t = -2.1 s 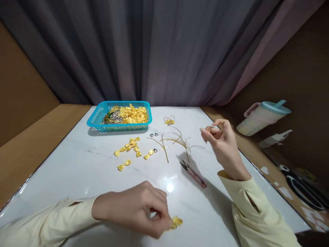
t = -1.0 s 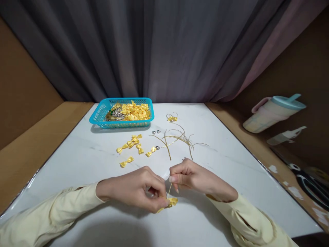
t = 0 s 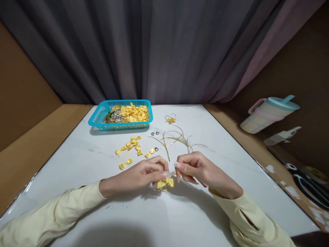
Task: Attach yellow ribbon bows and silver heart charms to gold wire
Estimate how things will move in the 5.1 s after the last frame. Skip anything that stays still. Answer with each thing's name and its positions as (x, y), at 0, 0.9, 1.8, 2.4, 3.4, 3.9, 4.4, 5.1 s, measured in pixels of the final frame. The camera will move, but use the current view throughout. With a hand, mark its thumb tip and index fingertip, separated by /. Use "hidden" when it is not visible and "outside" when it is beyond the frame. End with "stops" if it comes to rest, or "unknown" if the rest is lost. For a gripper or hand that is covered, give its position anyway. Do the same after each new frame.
yellow ribbon bow with gold wire loop: (166, 183) (162, 176) (161, 168) (160, 163) (156, 164) (155, 163) stops
pink thread snips: (197, 173) (197, 173) (188, 161) (171, 175) (162, 164) (162, 163) (160, 162) (159, 162)
left hand: (170, 173)/(161, 187) (166, 167)/(168, 171) (162, 160)/(165, 165) (160, 157)/(163, 159) (159, 157)/(163, 156) (160, 158)/(162, 158) (157, 152)/(156, 154) (157, 153)/(157, 156)

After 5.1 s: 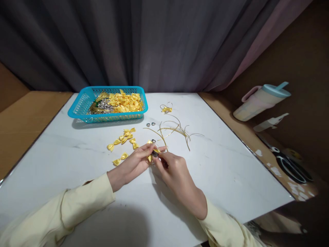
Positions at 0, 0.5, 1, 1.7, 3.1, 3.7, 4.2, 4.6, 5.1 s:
yellow ribbon bow with gold wire loop: (151, 157) (154, 157) (148, 150) (152, 152) (150, 161) (151, 163) (151, 165) (151, 168) (169, 131)
pink thread snips: (160, 157) (169, 157) (197, 152) (204, 156) stops
left hand: (156, 146)/(156, 149) (152, 140)/(153, 144) (134, 144)/(140, 142) (150, 152)/(152, 155) (147, 163)/(155, 146) (151, 161)/(156, 153) (156, 164)/(156, 163) (158, 160)/(165, 160) (153, 152)/(161, 153)
right hand: (158, 158)/(156, 165) (168, 158)/(169, 166) (194, 153)/(195, 149) (154, 148)/(154, 150) (163, 149)/(154, 144) (161, 153)/(150, 145) (161, 149)/(150, 140) unknown

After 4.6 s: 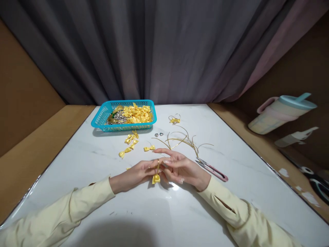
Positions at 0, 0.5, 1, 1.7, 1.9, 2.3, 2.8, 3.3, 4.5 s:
yellow ribbon bow with gold wire loop: (156, 177) (175, 143) (175, 120) (172, 120) (172, 120) (172, 120) hidden hidden hidden
thin pale thread: hidden hidden hidden hidden hidden (154, 156) (157, 163) (166, 167) (172, 169)
left hand: (164, 170)/(170, 170) (159, 162)/(167, 164) (160, 205)/(162, 204) (159, 199)/(158, 201) (159, 198)/(159, 200) (148, 154)/(158, 167) (158, 157)/(165, 165) (167, 166)/(166, 176) (169, 170)/(177, 173)

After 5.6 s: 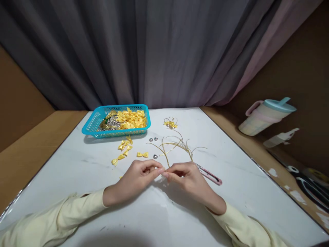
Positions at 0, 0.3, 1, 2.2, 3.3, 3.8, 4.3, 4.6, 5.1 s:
left hand: (163, 169)/(164, 176) (159, 169)/(162, 172) (158, 170)/(162, 172) (157, 173)/(163, 166) (158, 171)/(161, 174) (163, 170)/(162, 174) (163, 167)/(162, 171) (162, 168)/(162, 172) (163, 169)/(162, 174)
right hand: (162, 173)/(163, 183) (164, 171)/(164, 180) (166, 171)/(158, 170) (167, 171)/(159, 172) (166, 171)/(159, 172) (165, 171)/(160, 175) (172, 169)/(168, 169) (167, 169)/(164, 169) (167, 168)/(167, 173)

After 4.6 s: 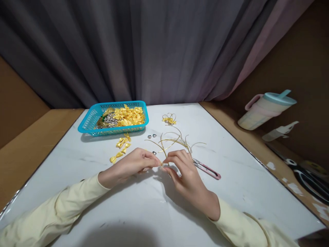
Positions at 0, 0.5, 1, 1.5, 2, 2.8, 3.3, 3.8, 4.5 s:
thin pale thread: (162, 165) (162, 166) (164, 166) (164, 166) (163, 166) (163, 163) (157, 163) (155, 169) (153, 164)
left hand: (161, 164)/(161, 169) (162, 166)/(161, 171) (163, 164)/(163, 170) (162, 164)/(162, 169) (162, 165)/(161, 172) (160, 162)/(163, 162) (162, 160)/(163, 154) (157, 158)/(161, 146) (158, 156)/(163, 149)
right hand: (166, 166)/(163, 166) (166, 164)/(165, 169) (167, 163)/(169, 169) (169, 164)/(167, 166) (167, 164)/(163, 167) (169, 161)/(170, 167) (156, 173)/(153, 163) (156, 175)/(156, 182) (154, 175)/(150, 167)

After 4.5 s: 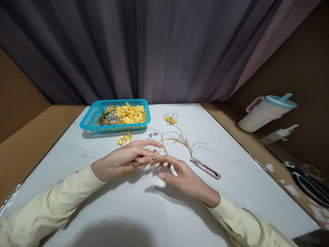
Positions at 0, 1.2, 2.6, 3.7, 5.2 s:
yellow ribbon bow: hidden (145, 149) (145, 149) (161, 167) (160, 167)
thin pale thread: (155, 161) (160, 183) (177, 144) hidden hidden
left hand: (160, 154)/(165, 148) (159, 158)/(162, 149) (139, 193)/(146, 186) (160, 167)/(159, 173) (158, 166)/(160, 173)
right hand: (156, 172)/(152, 165) (160, 194)/(154, 203) (178, 143)/(173, 147) (161, 162)/(164, 170) (162, 161)/(162, 167)

